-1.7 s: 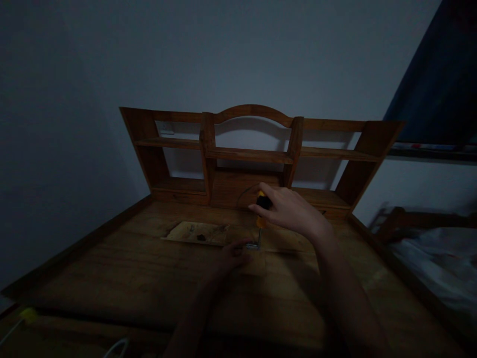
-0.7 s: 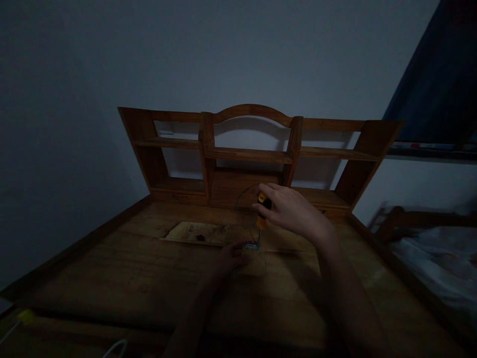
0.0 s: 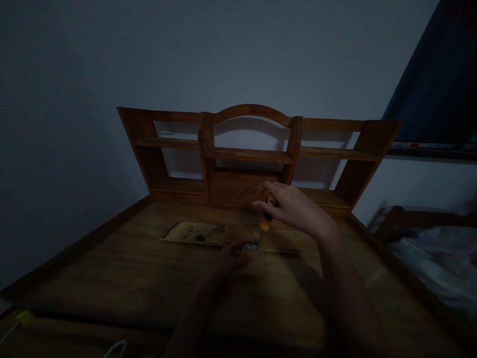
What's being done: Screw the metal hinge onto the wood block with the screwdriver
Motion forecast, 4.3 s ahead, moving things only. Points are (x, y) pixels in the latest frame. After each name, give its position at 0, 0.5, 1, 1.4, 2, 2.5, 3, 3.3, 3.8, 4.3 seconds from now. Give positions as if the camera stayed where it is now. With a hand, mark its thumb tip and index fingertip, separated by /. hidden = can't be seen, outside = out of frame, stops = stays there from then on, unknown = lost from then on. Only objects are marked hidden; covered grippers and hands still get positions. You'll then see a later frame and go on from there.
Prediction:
right hand: (259, 205)/(260, 197) (259, 209)/(258, 201) (258, 199)/(262, 193) (257, 200)/(260, 193) (255, 200)/(251, 191) (253, 199)/(257, 194) stops

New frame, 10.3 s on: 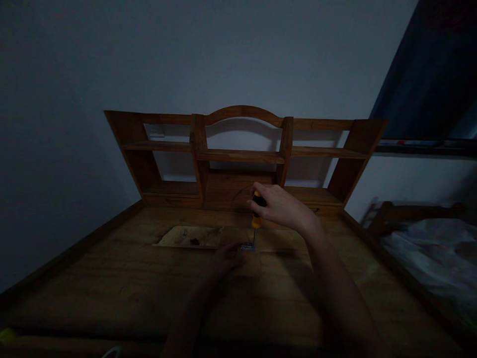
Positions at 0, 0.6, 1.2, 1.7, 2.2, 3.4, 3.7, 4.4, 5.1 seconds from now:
right hand: (251, 202)/(253, 197) (253, 205)/(254, 197) (250, 202)/(254, 192) (250, 206)/(249, 195) (248, 203)/(248, 196) (251, 204)/(248, 196) (245, 204)/(247, 195) (242, 208)/(251, 195) (247, 207)/(256, 198)

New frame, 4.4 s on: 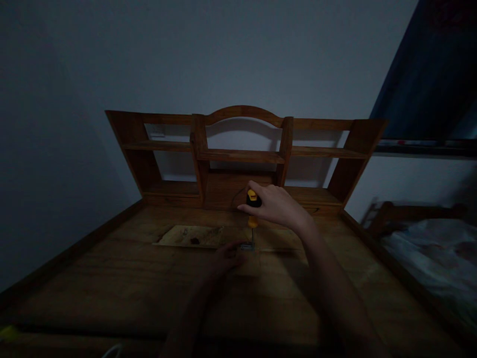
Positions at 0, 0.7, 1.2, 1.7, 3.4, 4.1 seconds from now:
right hand: (243, 208)/(251, 195) (248, 207)/(256, 198) (247, 202)/(256, 194) (240, 208)/(248, 196) (239, 208)/(243, 197) (241, 209)/(239, 201)

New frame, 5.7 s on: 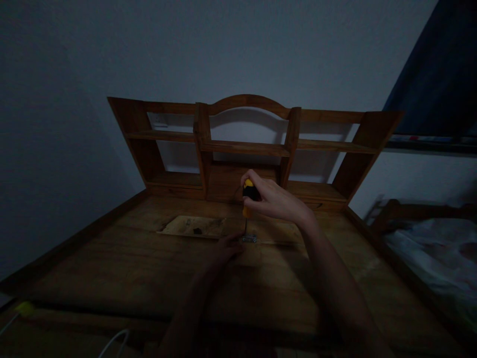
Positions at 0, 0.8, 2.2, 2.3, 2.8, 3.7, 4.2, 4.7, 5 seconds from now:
right hand: (249, 200)/(244, 187) (247, 201)/(242, 191) (246, 195)/(248, 188) (248, 197)/(248, 189) (247, 201)/(244, 193) (245, 207)/(241, 195) (245, 205)/(243, 195) (241, 206)/(240, 192) (242, 208)/(239, 195)

